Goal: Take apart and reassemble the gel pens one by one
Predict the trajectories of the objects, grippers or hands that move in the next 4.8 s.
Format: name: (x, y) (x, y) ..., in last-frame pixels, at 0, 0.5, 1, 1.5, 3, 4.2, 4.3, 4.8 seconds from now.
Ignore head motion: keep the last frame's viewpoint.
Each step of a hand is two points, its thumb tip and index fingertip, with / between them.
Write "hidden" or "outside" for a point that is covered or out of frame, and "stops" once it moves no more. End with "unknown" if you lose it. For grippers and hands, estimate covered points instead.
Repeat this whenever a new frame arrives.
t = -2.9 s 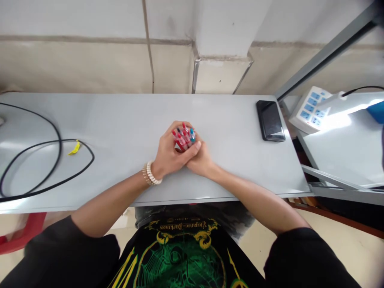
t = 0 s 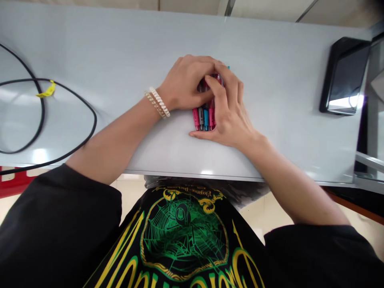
bunch of gel pens: (204, 104) (206, 108) (205, 106) (204, 107) (215, 100) stops
blue gel pen: hidden hidden hidden hidden (218, 50) (215, 56) (217, 57) (216, 68)
pink gel pen with blue grip: (206, 106) (206, 109) (204, 108) (204, 109) (213, 101) stops
left hand: (214, 87)/(226, 82) (211, 91)/(225, 64) (218, 92)/(224, 87) unknown
right hand: (192, 133)/(200, 73) (192, 136)/(198, 78) (189, 134)/(197, 77) (189, 134)/(197, 80) (238, 86)/(228, 88) (239, 78)/(234, 77) (236, 82)/(236, 69) (231, 88)/(221, 72)

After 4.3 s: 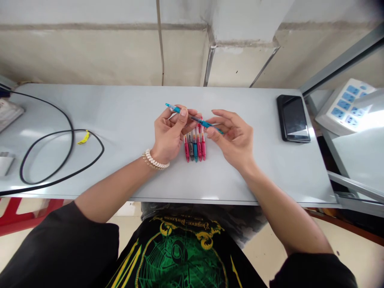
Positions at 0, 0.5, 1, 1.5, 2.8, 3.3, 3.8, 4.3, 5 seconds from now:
blue gel pen: (193, 118) (195, 122) (196, 118) (198, 122) (177, 119) (143, 108) (147, 118) stops
pink gel pen: (203, 141) (203, 141) (203, 141) (203, 141) (203, 141) (203, 141) (211, 139) (182, 128) (180, 125)
left hand: (191, 107)/(187, 113) (192, 107)/(188, 113) (185, 102)/(183, 110) (196, 110)/(191, 118) (170, 91)/(178, 103) (127, 75)/(144, 92) (156, 122)/(148, 108) (186, 122)/(180, 125) (177, 115)/(174, 123)
right hand: (206, 131)/(207, 122) (207, 132)/(200, 122) (213, 128)/(202, 124) (213, 129)/(208, 127) (204, 133)/(202, 133) (207, 137)/(205, 134) (212, 149)/(214, 152) (196, 138)/(195, 139) (198, 134)/(197, 131)

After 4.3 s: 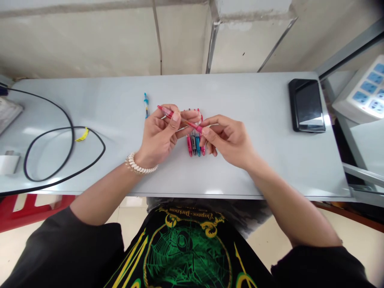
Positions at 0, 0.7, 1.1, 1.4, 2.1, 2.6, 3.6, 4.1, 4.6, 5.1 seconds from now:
pink gel pen: (183, 121) (181, 117) (184, 118) (185, 119) (188, 122) (186, 119) (180, 119) (176, 119) (129, 114) (136, 115)
left hand: (187, 113)/(181, 118) (177, 106)/(174, 115) (178, 106)/(175, 115) (177, 105)/(175, 115) (182, 108)/(180, 117) (178, 105)/(179, 114) (176, 104)/(178, 112) (169, 98)/(171, 110) (103, 73)/(116, 95) unknown
right hand: (199, 131)/(198, 133) (200, 127)/(199, 123) (198, 130)/(199, 116) (204, 129)/(191, 124) (203, 130)/(199, 119) (202, 128)/(201, 122) (200, 124)/(199, 143) (194, 132)/(199, 145) (206, 122)/(207, 128) (204, 147)/(208, 152)

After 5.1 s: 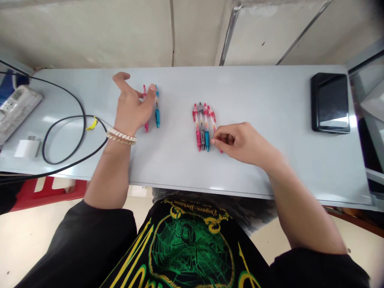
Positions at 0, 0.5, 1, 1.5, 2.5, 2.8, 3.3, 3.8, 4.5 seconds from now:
pink gel pen: (215, 130) (197, 115) (198, 113) (195, 109) (203, 103) (205, 112) (209, 108) (205, 111) (204, 114)
right hand: (214, 142)/(218, 147) (212, 126)/(212, 122) (221, 123)/(207, 120) (215, 118)/(213, 114) (230, 112)/(220, 111) (221, 117)/(212, 117) (223, 119)/(212, 116) (222, 122)/(210, 120) (213, 125)/(215, 115)

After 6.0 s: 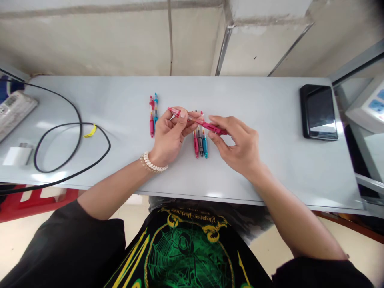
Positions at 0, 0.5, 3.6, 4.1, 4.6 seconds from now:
pink gel pen: (196, 121) (189, 120) (145, 125) stops
right hand: (214, 132)/(205, 126) (202, 137)/(208, 154) unknown

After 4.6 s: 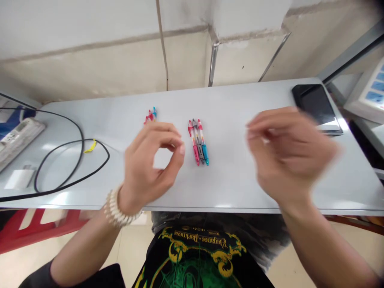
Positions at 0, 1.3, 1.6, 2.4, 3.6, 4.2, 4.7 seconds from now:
pink gel pen with blue grip: (203, 142) (212, 137) (201, 134) (191, 123) (188, 128) (197, 128) (195, 131)
left hand: (184, 147)/(183, 144) (201, 136)/(193, 131) (201, 130)/(196, 127) (193, 113)/(192, 117) (194, 123)/(187, 127) (174, 112)/(174, 120) (194, 123)/(185, 125)
right hand: (240, 131)/(241, 128) (211, 146)/(209, 146) (202, 145)/(205, 141) (200, 136)/(202, 152) (203, 134)/(198, 129) (212, 133)/(202, 130) (210, 139)/(203, 132)

